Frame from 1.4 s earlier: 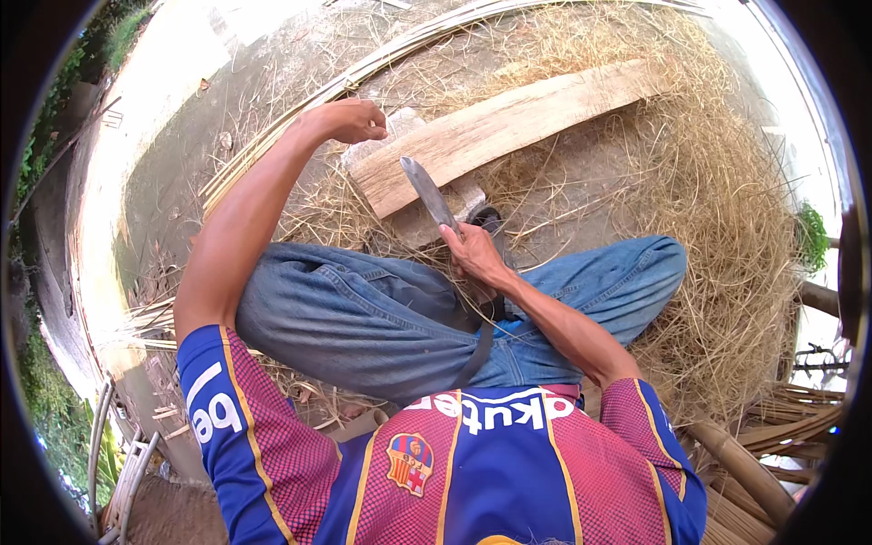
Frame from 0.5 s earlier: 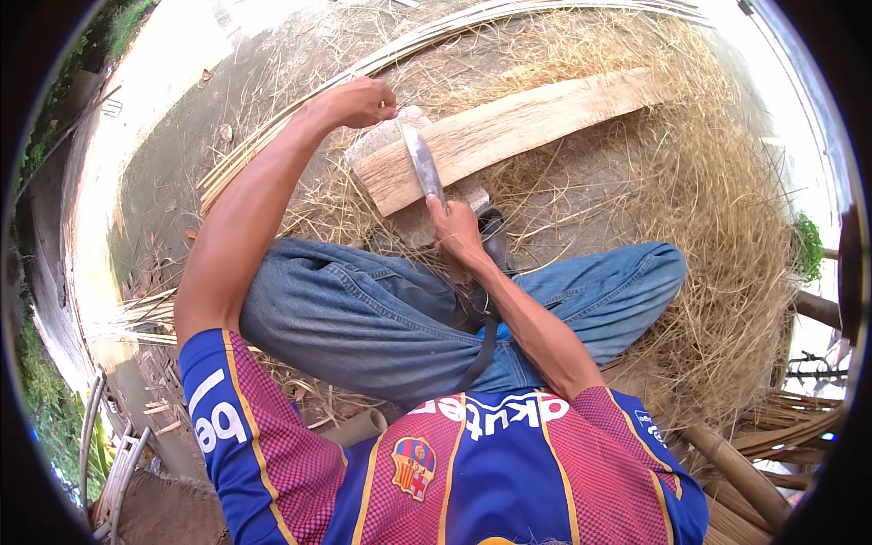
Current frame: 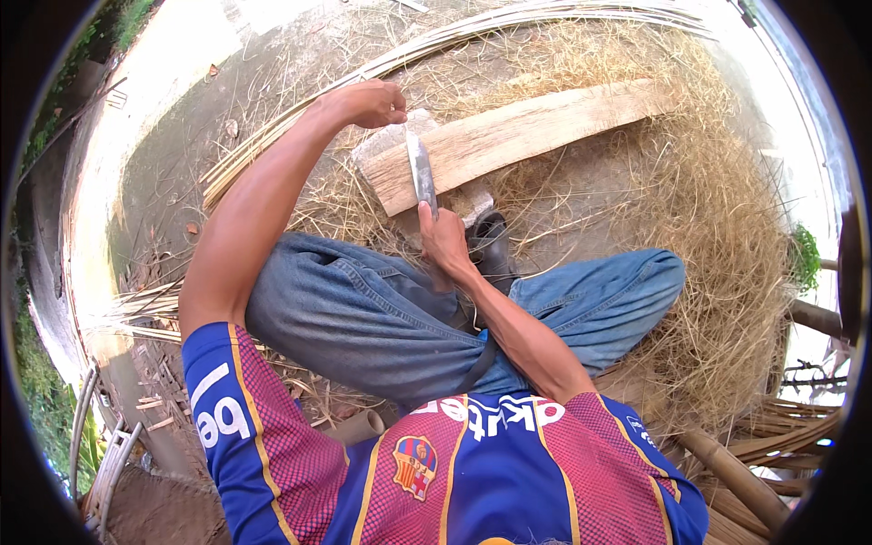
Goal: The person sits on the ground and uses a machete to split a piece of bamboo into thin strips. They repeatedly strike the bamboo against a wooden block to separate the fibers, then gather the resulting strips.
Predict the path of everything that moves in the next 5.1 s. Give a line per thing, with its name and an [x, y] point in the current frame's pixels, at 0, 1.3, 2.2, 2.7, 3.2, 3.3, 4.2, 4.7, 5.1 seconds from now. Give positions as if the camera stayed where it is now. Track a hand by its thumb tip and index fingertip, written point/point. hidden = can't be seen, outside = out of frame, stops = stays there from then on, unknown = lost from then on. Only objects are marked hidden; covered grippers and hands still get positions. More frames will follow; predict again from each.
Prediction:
steel machete with wooden handle: [426, 195] [456, 173] [426, 185] [412, 200] [404, 203] [420, 189] [455, 173] [414, 200] [402, 207]
right hand: [420, 203]/[426, 227] [456, 190]/[463, 161] [432, 204]/[443, 173] [420, 215]/[427, 180] [414, 216]/[421, 183] [417, 211]/[427, 180] [457, 187]/[470, 161] [427, 214]/[433, 184] [414, 232]/[410, 197]

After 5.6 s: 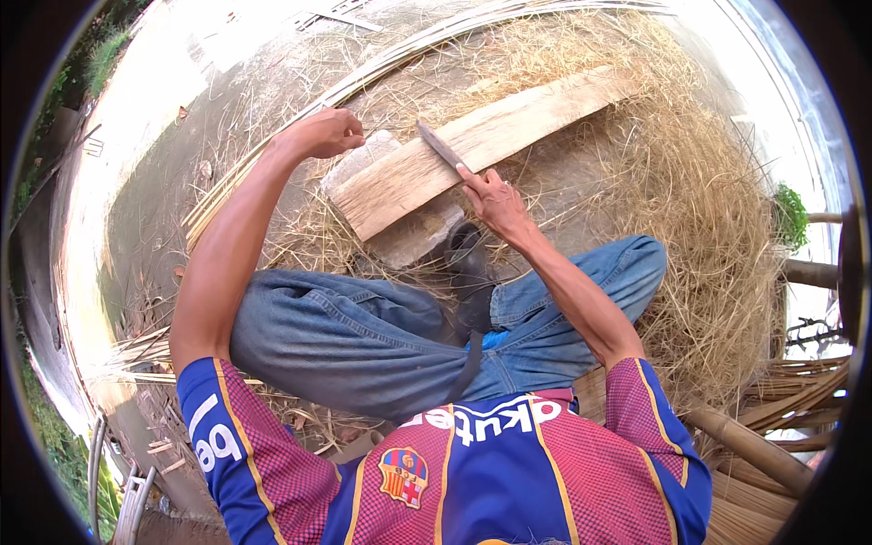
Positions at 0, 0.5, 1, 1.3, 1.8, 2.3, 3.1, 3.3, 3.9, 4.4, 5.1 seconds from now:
steel machete with wooden handle: [455, 162] [525, 147] [560, 158] [512, 166] [669, 194] [641, 157] [616, 103] [605, 111] [613, 113] [549, 97] [638, 162]
left hand: [364, 143]/[355, 142] [360, 142]/[355, 142] [359, 152]/[354, 149] [357, 156]/[350, 154] [350, 162]/[344, 161] [351, 170]/[344, 169] [358, 175]/[354, 173] [356, 175]/[350, 176] [367, 177]/[360, 174] [359, 172]/[354, 172] [360, 174]/[354, 173]
right hand: [472, 196]/[458, 172] [519, 179]/[520, 157] [550, 184]/[559, 165] [522, 200]/[519, 178] [670, 209]/[671, 208] [638, 168]/[637, 182] [608, 117]/[608, 132] [604, 112]/[600, 131] [603, 124]/[603, 140] [554, 108]/[551, 127] [642, 168]/[632, 179]

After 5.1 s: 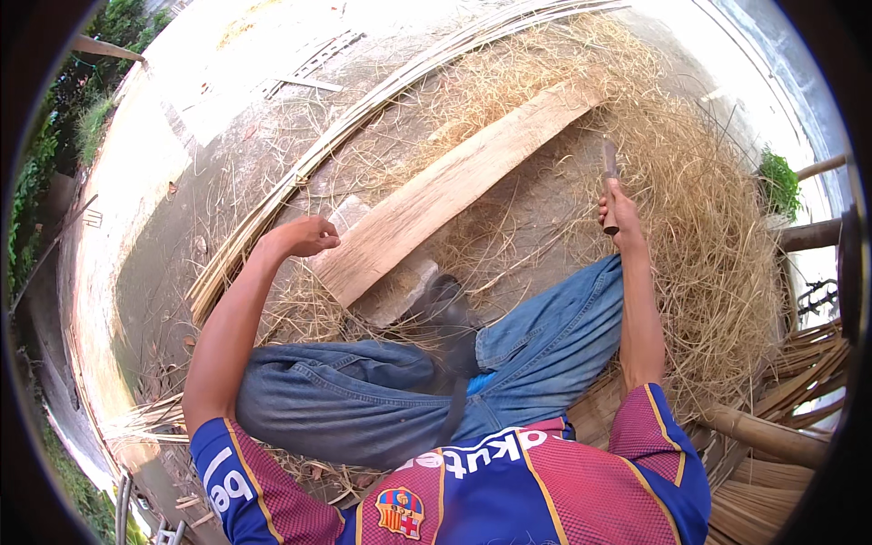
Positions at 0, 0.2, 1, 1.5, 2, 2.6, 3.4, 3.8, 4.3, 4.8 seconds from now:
steel machete with wooden handle: [610, 177] [515, 200] [461, 243] [462, 215] [464, 173] [464, 250] [432, 272] [431, 271] [436, 267] [382, 322]
left hand: [338, 242]/[334, 240] [290, 242]/[283, 244] [269, 233]/[266, 238] [286, 251]/[281, 254] [296, 215]/[294, 214] [287, 247]/[286, 249] [291, 257]/[289, 257] [302, 241]/[300, 241] [297, 236]/[295, 237] [297, 239]/[293, 239]
right hand: [615, 183]/[608, 196] [507, 222]/[503, 234] [460, 270]/[468, 273] [450, 254]/[456, 249] [430, 193]/[435, 191] [462, 259]/[460, 277] [434, 279]/[436, 300] [433, 280]/[435, 304] [436, 281]/[438, 303] [399, 324]/[419, 339]

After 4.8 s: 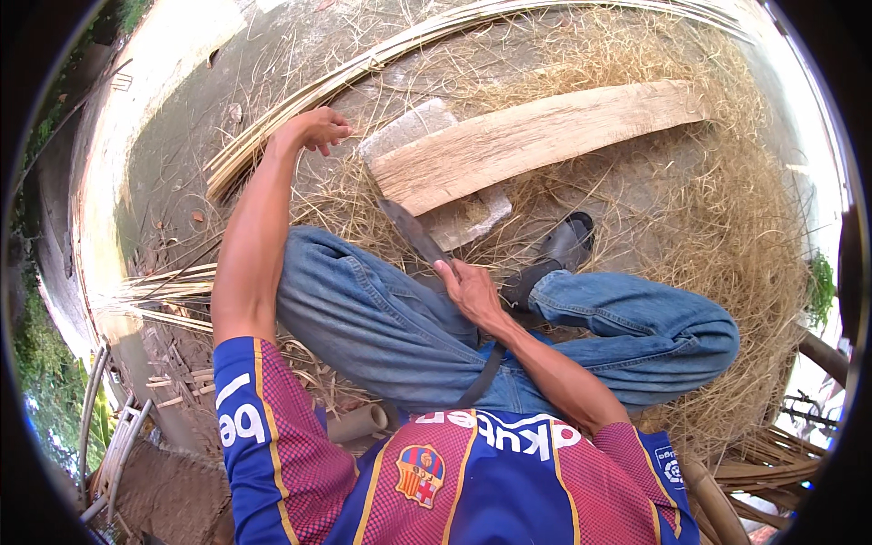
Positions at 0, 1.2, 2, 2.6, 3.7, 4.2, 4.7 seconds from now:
steel machete with wooden handle: [426, 248] [446, 229] [441, 233] [461, 220] [423, 216] [477, 192] [465, 194]
left hand: [352, 129]/[346, 129] [354, 126]/[350, 127] [354, 127]/[350, 125] [358, 124]/[354, 121] [360, 110]/[353, 113] stops
right hand: [447, 257]/[460, 278] [459, 241]/[463, 266] [452, 247]/[459, 269] [457, 233]/[456, 252] [431, 238]/[439, 256] [470, 211]/[470, 228] [450, 218]/[455, 235]

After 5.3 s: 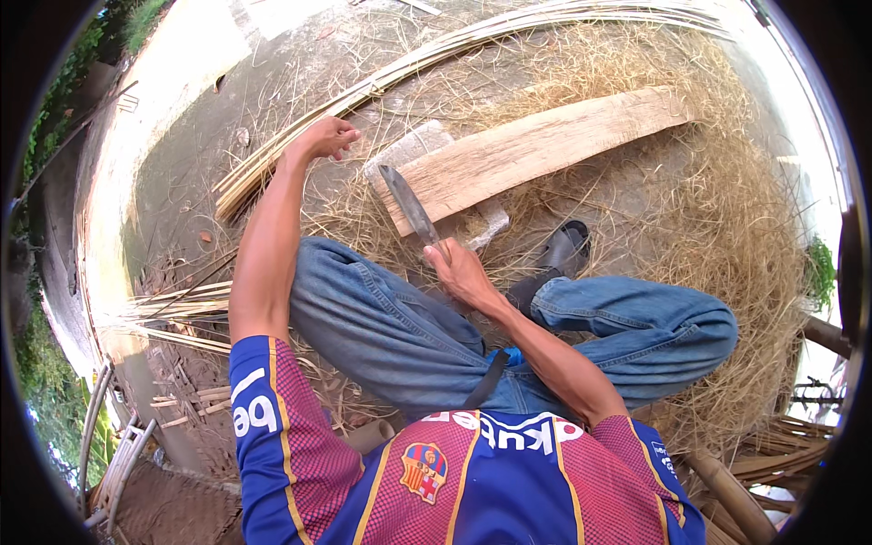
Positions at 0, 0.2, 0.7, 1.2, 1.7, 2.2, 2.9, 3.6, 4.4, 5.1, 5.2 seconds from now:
steel machete with wooden handle: [421, 225] [421, 232] [435, 231] [454, 214] [509, 184] [458, 205] [414, 233] [421, 244] [441, 232] [424, 239] [427, 236]
right hand: [432, 244]/[441, 257] [431, 248]/[441, 260] [430, 263]/[444, 272] [442, 240]/[447, 261] [504, 198]/[495, 214] [451, 230]/[453, 246] [425, 256]/[436, 268] [428, 275]/[445, 277] [433, 270]/[448, 278] [431, 269]/[450, 271] [432, 268]/[451, 270]

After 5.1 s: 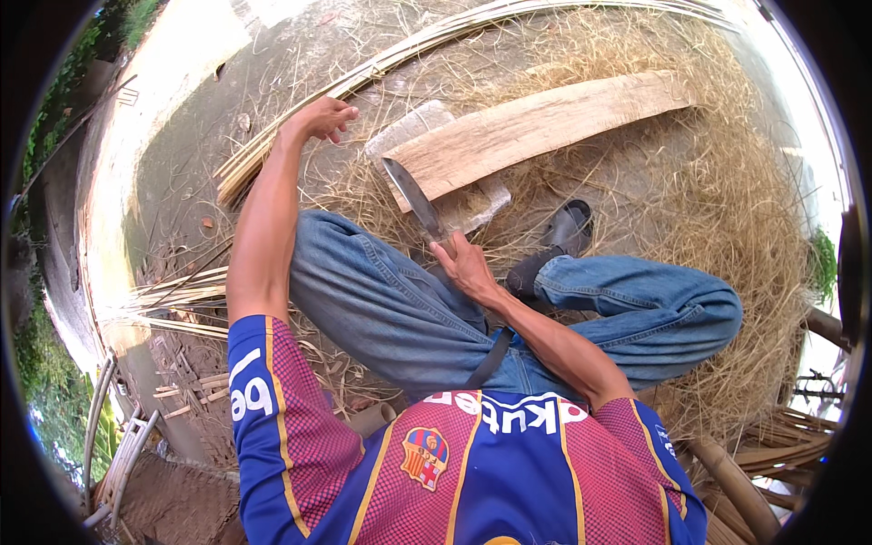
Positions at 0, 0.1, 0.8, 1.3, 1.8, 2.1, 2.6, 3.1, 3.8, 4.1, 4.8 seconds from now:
steel machete with wooden handle: [426, 217] [429, 214] [441, 210] [441, 206] [477, 195] [480, 194] [455, 203] [438, 210] [429, 217] [432, 216] [437, 213]
right hand: [433, 247]/[452, 249] [434, 246]/[453, 248] [434, 244]/[451, 248] [438, 238]/[452, 246] [471, 218]/[481, 224] [463, 221]/[471, 231] [451, 229]/[463, 238] [443, 239]/[459, 243] [434, 247]/[454, 249] [431, 250]/[450, 251] [440, 240]/[452, 248]

